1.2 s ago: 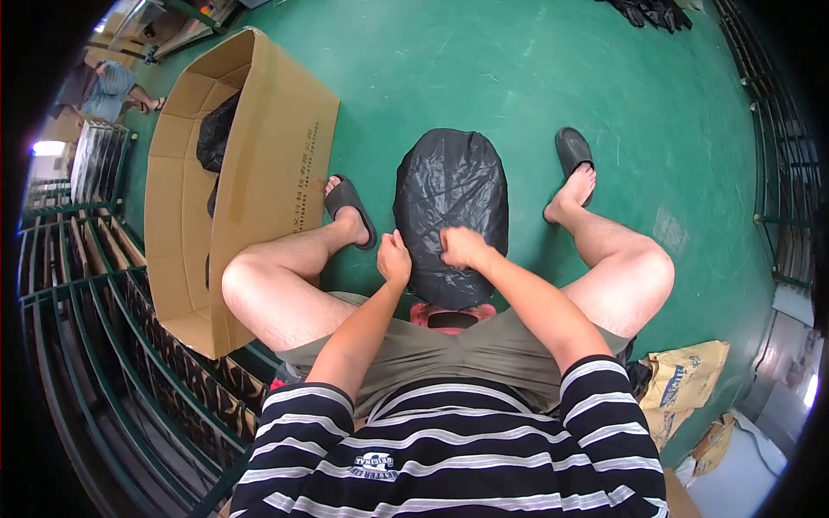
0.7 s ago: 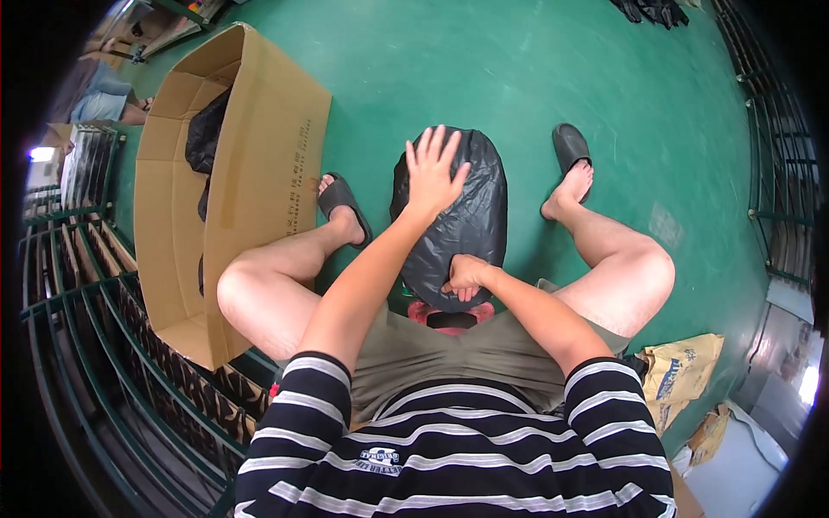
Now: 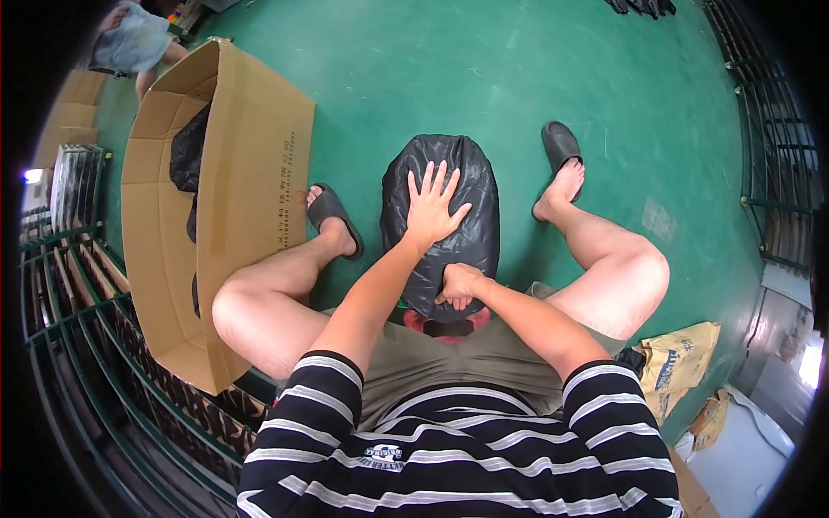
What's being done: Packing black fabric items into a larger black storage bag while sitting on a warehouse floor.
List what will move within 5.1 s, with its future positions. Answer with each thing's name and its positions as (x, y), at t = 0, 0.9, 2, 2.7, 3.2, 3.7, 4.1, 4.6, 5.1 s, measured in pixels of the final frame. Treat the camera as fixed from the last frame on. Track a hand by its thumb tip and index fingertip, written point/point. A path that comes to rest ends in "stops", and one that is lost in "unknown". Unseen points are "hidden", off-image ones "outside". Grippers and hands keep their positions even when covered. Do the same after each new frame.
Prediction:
right hand: (440, 303)/(453, 303) (441, 299)/(454, 302) (476, 168)/(494, 146) (483, 154)/(501, 150) (479, 195)/(510, 190) (475, 247)/(500, 233) (505, 287)/(517, 255) (460, 248)/(482, 263) (470, 280)/(490, 281)

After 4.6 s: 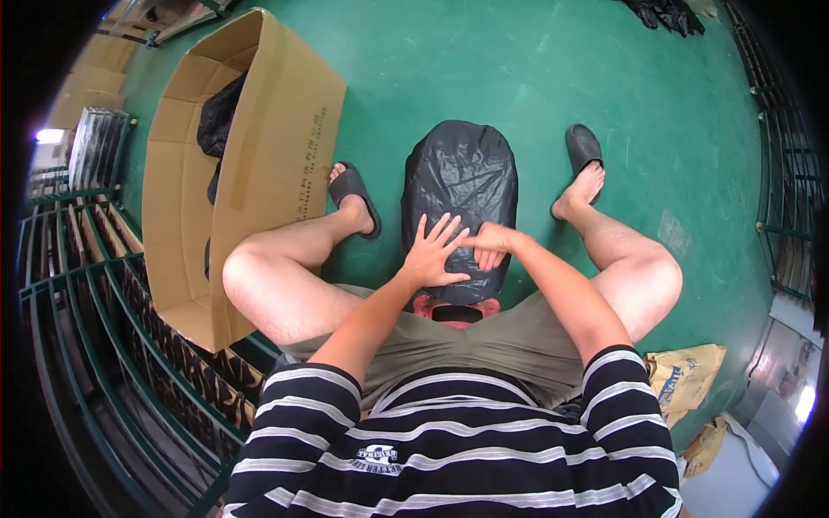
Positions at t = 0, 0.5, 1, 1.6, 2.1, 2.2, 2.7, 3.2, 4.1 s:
black fabric cover: hidden hidden hidden hidden hidden hidden (591, 361) (600, 377) (438, 55)
right hand: (459, 244)/(480, 262) (465, 276)/(486, 280) (487, 260)/(484, 243) (605, 320)/(613, 318) (586, 365)/(602, 367) (585, 369)/(603, 366) (585, 375)/(592, 376) (591, 364)/(607, 371) (474, 91)/(481, 85)

